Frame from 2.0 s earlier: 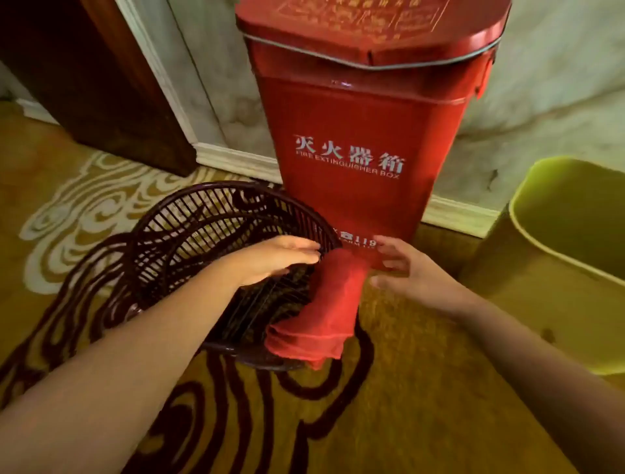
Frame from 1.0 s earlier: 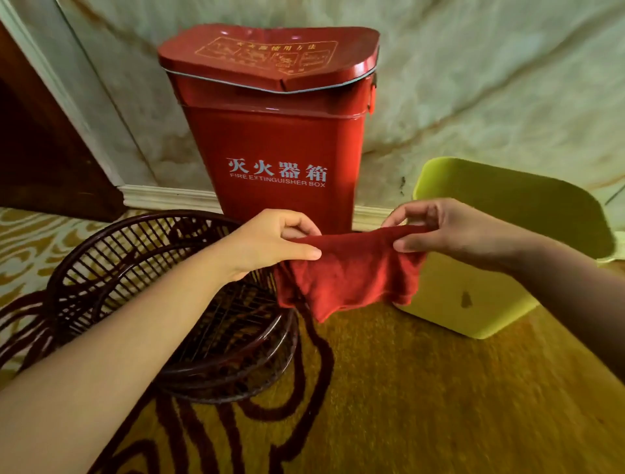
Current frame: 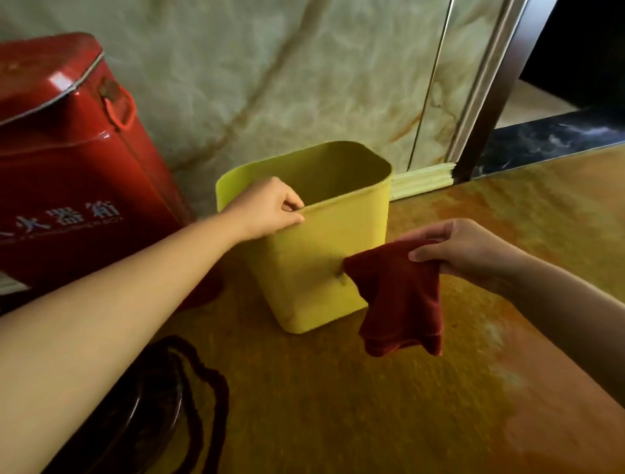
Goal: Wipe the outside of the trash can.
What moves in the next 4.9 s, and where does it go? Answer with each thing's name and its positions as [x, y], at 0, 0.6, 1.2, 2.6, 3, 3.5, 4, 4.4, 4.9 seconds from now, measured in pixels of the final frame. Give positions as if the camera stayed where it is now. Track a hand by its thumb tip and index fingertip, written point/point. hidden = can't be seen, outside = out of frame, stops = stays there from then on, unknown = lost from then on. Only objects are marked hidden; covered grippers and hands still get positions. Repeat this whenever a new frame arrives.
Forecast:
red cloth rag: [400, 293] [313, 177] [297, 238] [332, 247] [317, 226] [324, 208] [380, 252] [316, 168] [355, 211]
yellow plastic trash can: [311, 233] [270, 270] [258, 272] [268, 264] [282, 249] [295, 238] [298, 227] [316, 217] [306, 202]
left hand: [301, 217]/[304, 213] [233, 224]/[241, 220] [210, 260]/[218, 222] [214, 262]/[220, 255] [255, 233]/[259, 219] [285, 199]/[296, 195] [242, 222]/[272, 172] [263, 213]/[291, 170] [275, 184]/[287, 147]
right hand: [410, 259]/[395, 247] [282, 187]/[275, 169] [270, 228]/[298, 198] [307, 241]/[322, 214] [296, 227]/[314, 182] [311, 201]/[326, 165] [387, 234]/[392, 224] [271, 168]/[288, 129] [326, 196]/[340, 171]

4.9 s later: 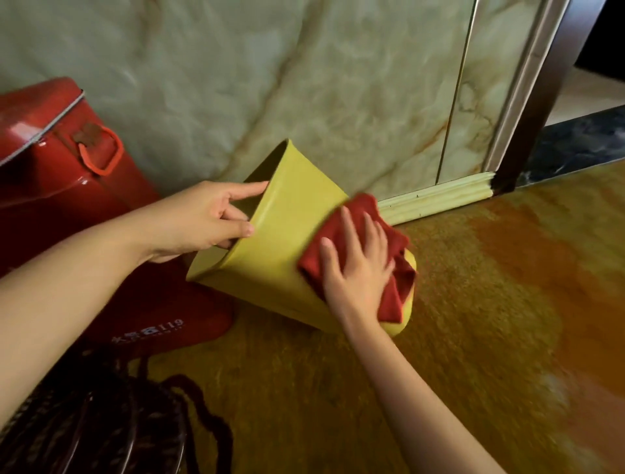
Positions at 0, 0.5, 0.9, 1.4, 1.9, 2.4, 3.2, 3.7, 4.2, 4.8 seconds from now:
red cloth rag: [357, 254] [393, 257] [346, 228] [293, 243] [332, 295] [338, 303] [289, 242] [345, 303] [357, 243] [365, 269]
yellow plastic trash can: [301, 242] [314, 240] [285, 270] [273, 260] [275, 247] [270, 267] [264, 270] [292, 264] [283, 255] [294, 235]
left hand: [258, 228]/[274, 182] [285, 247]/[287, 254] [294, 253]/[316, 206] [235, 301]/[247, 230] [254, 273]/[271, 214] [266, 264]/[286, 220] [250, 284]/[278, 264] [291, 266]/[289, 272] [282, 309]/[321, 261] [337, 253]/[364, 218]
right hand: [322, 236]/[341, 203] [391, 229]/[394, 215] [338, 222]/[351, 185] [251, 259]/[267, 212] [301, 288]/[320, 254] [333, 290]/[347, 271] [288, 220]/[285, 187] [365, 282]/[362, 259] [366, 228]/[373, 199] [373, 250]/[381, 223]

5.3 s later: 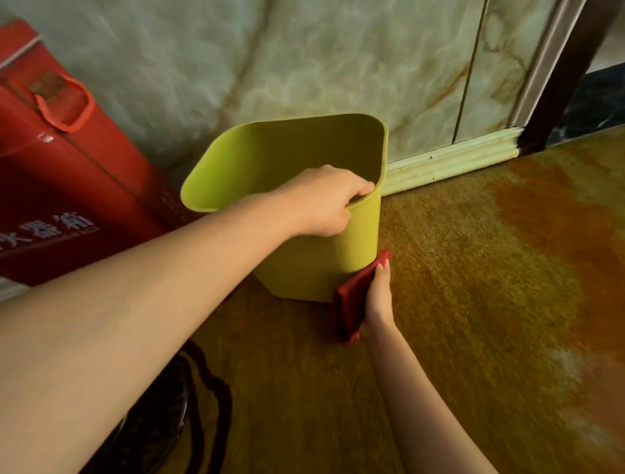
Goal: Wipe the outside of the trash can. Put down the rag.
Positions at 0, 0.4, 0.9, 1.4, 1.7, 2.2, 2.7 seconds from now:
red cloth rag: [356, 295] [343, 308] [323, 337] [303, 348] [251, 359] outside [46, 385]
left hand: [343, 206]/[374, 187] [351, 221]/[365, 171] [281, 354]/[283, 339] [272, 364]/[269, 344] [206, 359]/[210, 329] outside outside/[8, 390]
right hand: [380, 261]/[384, 255] [359, 284]/[375, 273] [339, 333]/[341, 297] [312, 327]/[312, 299] [265, 346]/[272, 291] [7, 297]/outside [72, 366]/[58, 335]

